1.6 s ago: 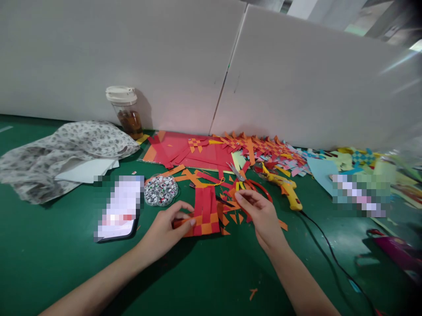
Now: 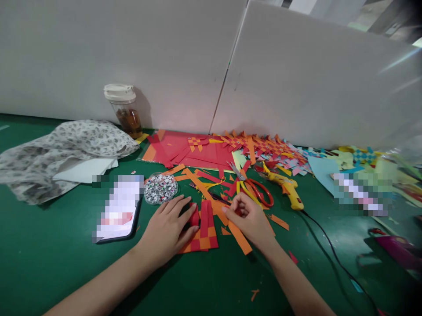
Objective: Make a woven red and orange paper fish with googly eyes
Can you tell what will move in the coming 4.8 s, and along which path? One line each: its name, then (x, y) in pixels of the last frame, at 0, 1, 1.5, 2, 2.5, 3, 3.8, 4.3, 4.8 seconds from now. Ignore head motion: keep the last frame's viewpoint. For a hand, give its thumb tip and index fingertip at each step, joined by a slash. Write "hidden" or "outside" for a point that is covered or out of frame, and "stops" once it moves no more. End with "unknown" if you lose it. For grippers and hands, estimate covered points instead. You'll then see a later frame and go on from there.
orange paper strip: (238, 234) (225, 250) (233, 258) (228, 232) (251, 204) (252, 194) (239, 196) (239, 202) (206, 214)
left hand: (195, 225)/(197, 207) (195, 236)/(203, 231) (197, 233)/(202, 229) (199, 238)/(214, 233) (197, 237)/(217, 225) (201, 239)/(217, 232) stops
right hand: (223, 207)/(236, 212) (211, 222)/(207, 213) (210, 238)/(207, 232) (228, 206)/(233, 225) (252, 192)/(249, 201) (261, 195)/(258, 198) (243, 197)/(253, 197) (245, 201)/(262, 202) (215, 217)/(213, 213)

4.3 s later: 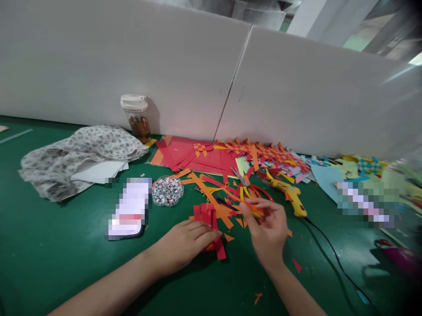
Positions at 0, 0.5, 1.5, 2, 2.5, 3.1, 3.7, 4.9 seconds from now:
orange paper strip: (243, 206) (211, 217) (213, 221) (220, 219) (219, 218) (220, 217) (219, 218) (223, 223)
left hand: (207, 243)/(220, 236) (207, 244)/(219, 236) (205, 243)/(217, 238) (200, 233)/(216, 217) (198, 234)/(213, 215) (200, 232)/(214, 217) (199, 229)/(213, 212) (204, 248)/(214, 212)
right hand: (249, 205)/(265, 207) (220, 220)/(218, 217) (224, 218)/(223, 220) (222, 219)/(222, 224) (218, 220)/(218, 224) (221, 219)/(223, 222) (223, 223)/(219, 223) (236, 228)/(227, 227)

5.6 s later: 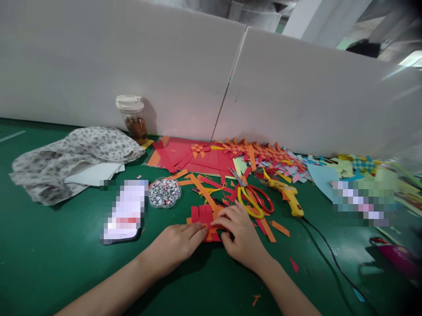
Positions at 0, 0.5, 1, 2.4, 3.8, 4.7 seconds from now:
woven red and orange paper piece: (206, 225) (194, 216) (188, 207) (198, 223) (204, 232) (208, 245)
orange paper strip: (210, 224) (211, 205) (199, 174) (225, 207) (232, 221) (223, 216)
left hand: (196, 242)/(209, 233) (194, 209)/(196, 205) (185, 204)/(183, 199) (197, 217)/(187, 216) (201, 226)/(192, 223) (204, 238)/(207, 217)
right hand: (227, 231)/(213, 228) (231, 224)/(230, 198) (217, 233)/(229, 196) (229, 210)/(232, 197) (232, 212)/(231, 205) (224, 225)/(224, 222)

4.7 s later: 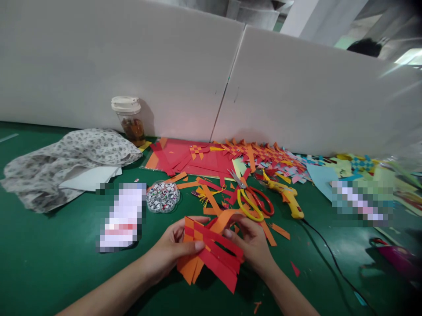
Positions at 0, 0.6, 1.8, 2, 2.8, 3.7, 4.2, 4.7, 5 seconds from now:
woven red and orange paper piece: (208, 252) (208, 248) (176, 249) (195, 245) (201, 240) (209, 235) (208, 235) (203, 239) (207, 237)
orange paper strip: (222, 221) (224, 218) (173, 220) (175, 218) (231, 223) (217, 198) (210, 201) stops
left hand: (204, 245)/(206, 223) (203, 243)/(207, 224) (184, 229)/(190, 225) (197, 238)/(200, 231) (202, 235)/(200, 224) (197, 245)/(210, 238) (194, 248)/(208, 234) (209, 237)/(205, 227) (201, 225)/(200, 229)
right hand: (224, 231)/(224, 227) (221, 230)/(224, 235) (214, 239)/(210, 230) (218, 236)/(212, 228) (216, 228)/(216, 222) (221, 218)/(223, 207) (225, 221)/(220, 218) (210, 228)/(210, 222) (217, 204)/(218, 190)

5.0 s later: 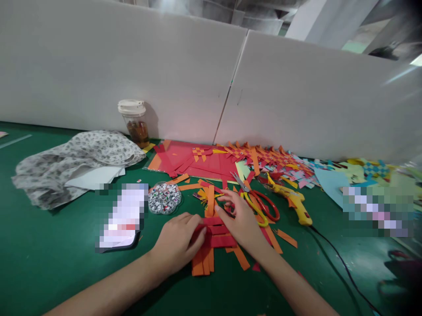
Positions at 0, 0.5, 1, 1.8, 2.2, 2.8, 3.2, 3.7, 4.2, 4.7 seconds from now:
woven red and orange paper piece: (209, 241) (207, 241) (207, 241) (211, 241) (210, 248) (219, 233) (220, 231) (219, 233) (211, 226) (213, 230)
orange paper strip: (210, 204) (215, 236) (211, 243) (213, 247) (214, 254) (223, 236) (224, 236) (226, 231) (222, 220) (221, 223)
left hand: (203, 228)/(201, 232) (202, 225)/(201, 229) (188, 210)/(203, 219) (215, 227)/(214, 217) (215, 234)/(210, 226) (212, 219)/(202, 217) (221, 235)/(209, 225) (218, 229)/(207, 222) (212, 215)/(205, 201) (213, 218)/(208, 214)
right hand: (219, 207)/(221, 193) (229, 203)/(208, 220) (241, 225)/(229, 244) (243, 211)/(237, 224) (241, 213)/(235, 227) (221, 228)/(231, 199) (223, 223)/(231, 203) (253, 203)/(256, 203) (220, 228)/(221, 210) (225, 220)/(230, 206)

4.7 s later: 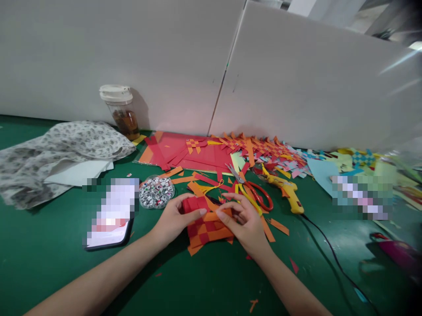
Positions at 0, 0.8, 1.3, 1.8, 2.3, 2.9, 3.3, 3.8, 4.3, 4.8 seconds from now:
woven red and orange paper piece: (206, 222) (213, 207) (213, 208) (213, 208) (211, 209) (209, 207) (210, 215) (208, 226) (207, 218) (204, 213)
orange paper strip: (215, 215) hidden hidden hidden (219, 208) (216, 202) (221, 215) (219, 215) (219, 214) (214, 207)
left hand: (207, 211)/(201, 207) (199, 204)/(198, 200) (197, 201)/(197, 201) (194, 200)/(195, 200) (204, 208)/(207, 204) (203, 204)/(203, 205) (209, 214)/(209, 203) (207, 214)/(203, 216) (210, 221)/(205, 197) (206, 213)/(200, 197)
right hand: (219, 212)/(224, 198) (223, 210)/(227, 202) (222, 214)/(222, 207) (221, 214)/(223, 206) (218, 213)/(221, 203) (226, 207)/(233, 191) (218, 213)/(224, 196) (219, 213)/(223, 200) (218, 215)/(223, 200) (217, 215)/(227, 194)

